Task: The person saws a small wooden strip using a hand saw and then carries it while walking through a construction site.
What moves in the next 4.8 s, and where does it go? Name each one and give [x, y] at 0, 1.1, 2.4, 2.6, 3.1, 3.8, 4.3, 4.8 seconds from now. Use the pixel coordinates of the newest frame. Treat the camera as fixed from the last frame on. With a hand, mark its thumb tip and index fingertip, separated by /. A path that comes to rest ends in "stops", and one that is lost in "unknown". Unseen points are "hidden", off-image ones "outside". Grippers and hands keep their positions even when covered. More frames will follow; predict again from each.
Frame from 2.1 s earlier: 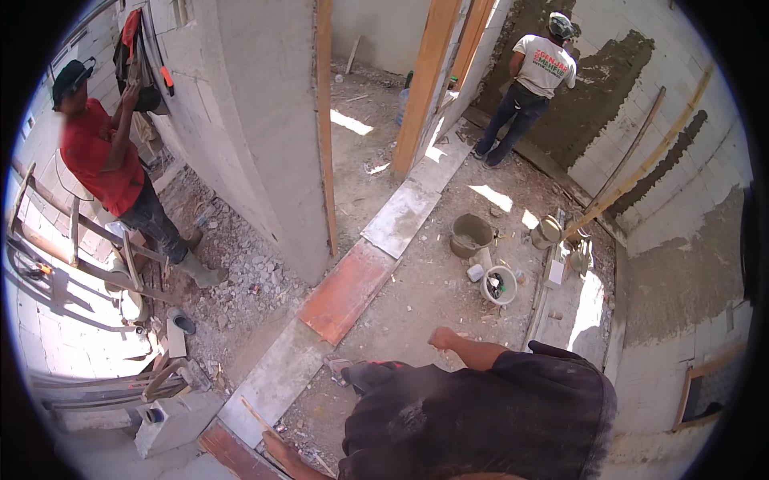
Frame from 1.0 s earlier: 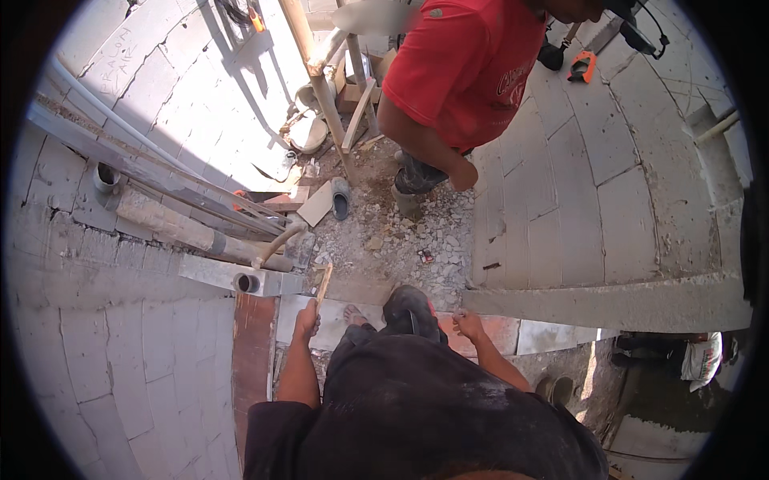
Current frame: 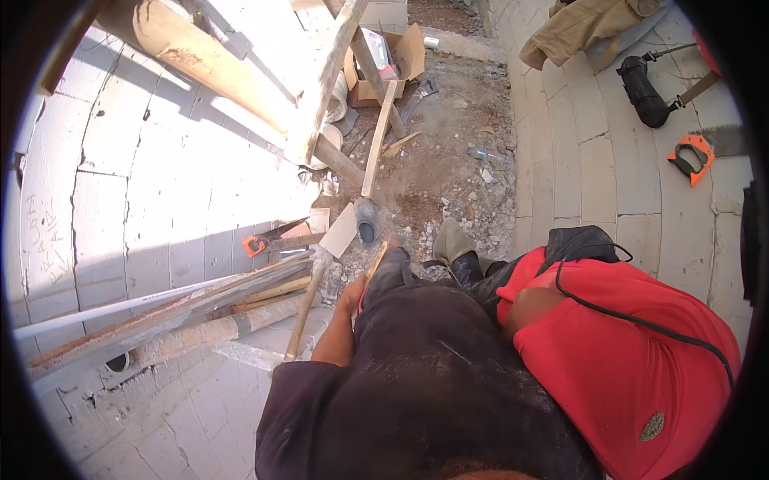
thin wooden strip: [369, 274] [416, 143] [442, 128] [444, 125] [442, 118] [450, 167] [469, 214] [473, 242]
hand saw with blue handle: hidden hidden [392, 72] [391, 68] [400, 46] hidden hidden hidden
left hand: [360, 273]/[363, 288] [409, 139]/[410, 156] [443, 125]/[446, 136] [444, 119]/[448, 130] [435, 98]/[442, 120] [435, 161]/[449, 172] [471, 217]/[478, 211] [477, 246]/[485, 228]
right hand: [474, 257]/[474, 259] [529, 187]/[528, 188] [388, 80]/[396, 85] [391, 83]/[400, 86] [403, 61]/[411, 65] [411, 59]/[412, 57] [395, 111]/[389, 106] [385, 175]/[375, 170]

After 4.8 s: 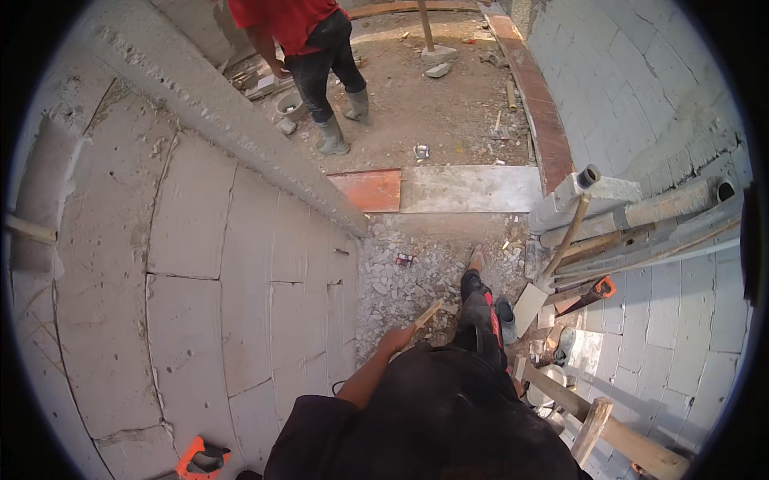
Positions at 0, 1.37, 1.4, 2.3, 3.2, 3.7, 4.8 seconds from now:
thin wooden strip: [416, 325] [385, 97] [384, 94] [368, 31] [316, 37] [316, 69] [316, 83]
hand saw with blue handle: hidden [499, 126] [496, 121] [435, 33] [370, 8] [337, 26] [322, 50]
left hand: [414, 325]/[402, 338] [380, 101]/[384, 112] [380, 97]/[384, 108] [365, 30]/[370, 34] [314, 34]/[317, 42] [303, 71]/[310, 74] [314, 76]/[312, 79]
right hand: [500, 376]/[506, 377] [510, 134]/[514, 142] [507, 129]/[511, 136] [442, 31]/[445, 35] [377, 3]/[379, 5] [347, 19]/[348, 21] [334, 45]/[329, 47]

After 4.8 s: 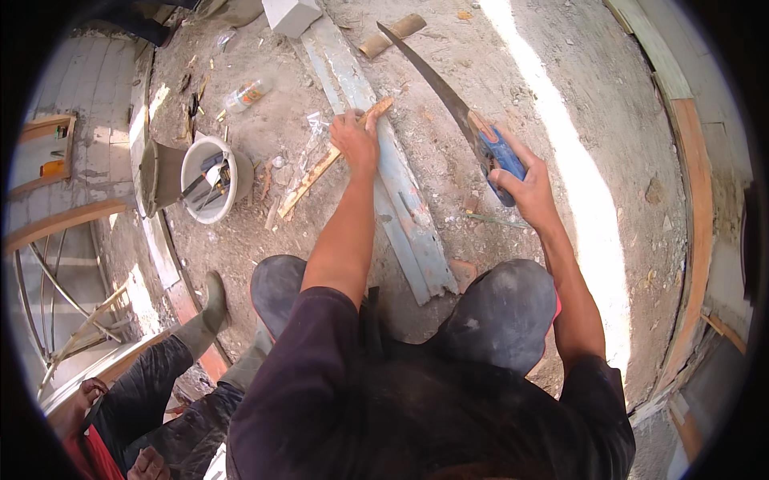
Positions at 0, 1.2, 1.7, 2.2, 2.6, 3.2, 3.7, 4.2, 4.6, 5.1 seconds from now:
thin wooden strip: [333, 155] [312, 105] [312, 111] [311, 111] [304, 98] [309, 100] stops
hand saw with blue handle: [459, 114] [375, 81] [370, 116] [371, 121] [367, 104] [368, 106] [368, 94] [372, 83] [374, 90] [372, 80]
left hand: [373, 115]/[361, 114] [367, 78]/[355, 78] [363, 79]/[351, 80] [359, 79]/[349, 83] [356, 70]/[346, 74] [357, 68]/[348, 75] [355, 71]/[349, 72] [357, 73]/[350, 73] [355, 69]/[350, 73] [352, 69]/[346, 74]
right hand: [496, 172]/[496, 133] [390, 132]/[403, 97] [377, 163]/[394, 127] [378, 177]/[394, 136] [379, 161]/[394, 122] [378, 159]/[395, 120] [378, 166]/[391, 123] [382, 156]/[396, 112] [381, 175]/[398, 129] [387, 156]/[397, 115]

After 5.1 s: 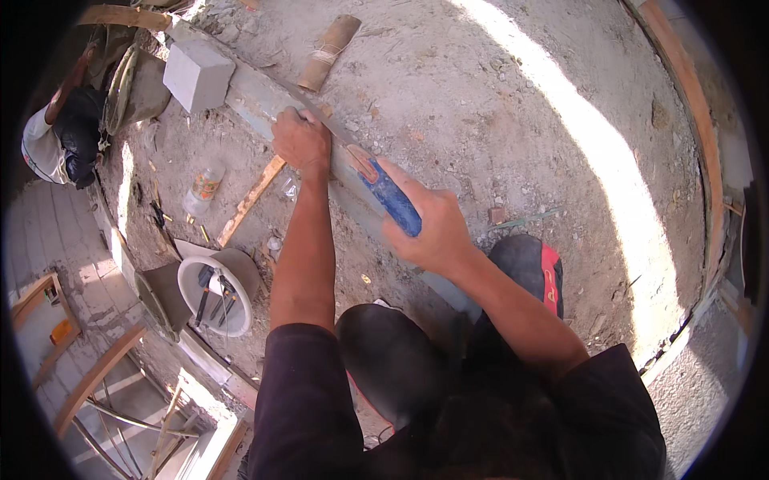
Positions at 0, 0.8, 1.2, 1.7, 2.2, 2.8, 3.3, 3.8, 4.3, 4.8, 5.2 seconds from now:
thin wooden strip: [273, 168] [270, 169] [266, 176] [268, 162] [261, 158] stops
hand saw with blue handle: [340, 136] [336, 136] [345, 162] [348, 156] [357, 160] [342, 154] [320, 126] [291, 101] [307, 107] [344, 144] [340, 138]
left hand: [302, 112]/[298, 120] [304, 108]/[301, 116] [304, 108]/[300, 115] [299, 99]/[292, 108] [298, 97]/[292, 108] [295, 102]/[288, 113] [289, 101]/[283, 110] [292, 100]/[288, 112] [291, 98]/[285, 110] stops
right hand: [401, 223]/[391, 168] [394, 222]/[387, 163] [406, 251]/[402, 194] [400, 241]/[397, 187] [410, 241]/[404, 185] [395, 246]/[390, 188] [366, 204]/[365, 143] [344, 175]/[341, 124] [363, 186]/[355, 131] [394, 231]/[393, 166] [388, 218]/[385, 156]

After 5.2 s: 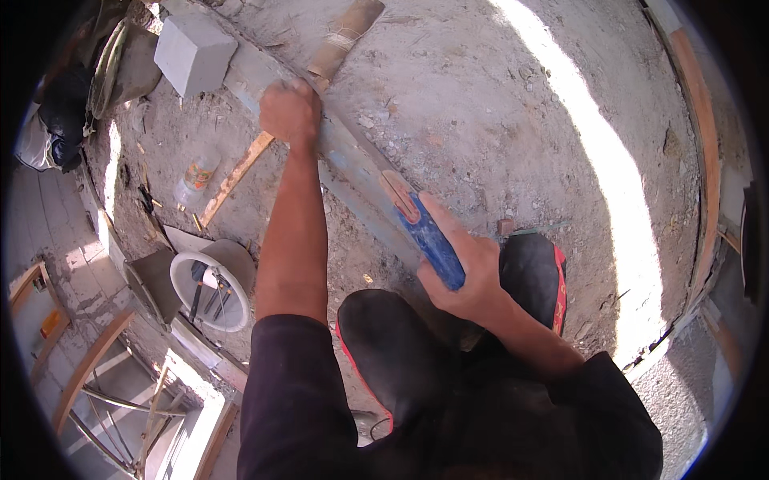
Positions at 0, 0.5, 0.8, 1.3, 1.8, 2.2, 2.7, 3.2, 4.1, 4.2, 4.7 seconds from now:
hand saw with blue handle: [364, 146] [342, 111] [369, 146] [328, 106] [369, 146] [336, 112] [379, 154] [339, 116] [336, 103] [384, 149] [438, 94]
left hand: [293, 81]/[288, 93] [292, 80]/[286, 92] [295, 77]/[290, 90] [296, 76]/[288, 88] [295, 76]/[288, 88] [294, 75]/[288, 88] [290, 75]/[284, 87] [291, 74]/[282, 88] [293, 73]/[285, 86] [291, 74]/[281, 85] [323, 92]/[305, 94]
right hand: [410, 238]/[414, 173] [417, 228]/[410, 164] [419, 241]/[419, 171] [402, 215]/[396, 146] [418, 239]/[424, 173] [413, 221]/[409, 155] [422, 241]/[422, 171] [407, 212]/[405, 142] [414, 212]/[408, 151] [448, 243]/[447, 180] [514, 251]/[533, 213]

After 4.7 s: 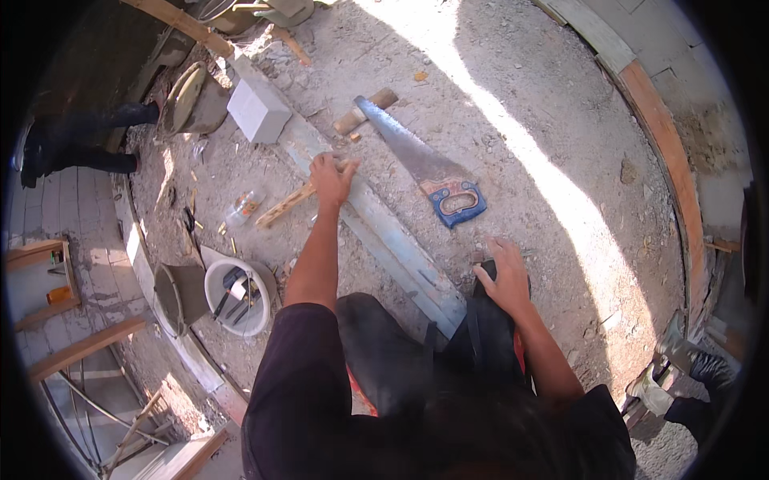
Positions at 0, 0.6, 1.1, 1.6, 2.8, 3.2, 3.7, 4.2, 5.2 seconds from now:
thin wooden strip: [300, 194] [316, 246] [354, 295] [381, 298] hidden hidden hidden hidden hidden
left hand: [345, 160]/[333, 160] [243, 214]/[250, 194] [268, 265]/[298, 239] [300, 300]/[317, 261] unknown
right hand: [477, 269]/[487, 237] [424, 275]/[438, 231] [432, 347]/[420, 307] [509, 327]/[492, 308] unknown

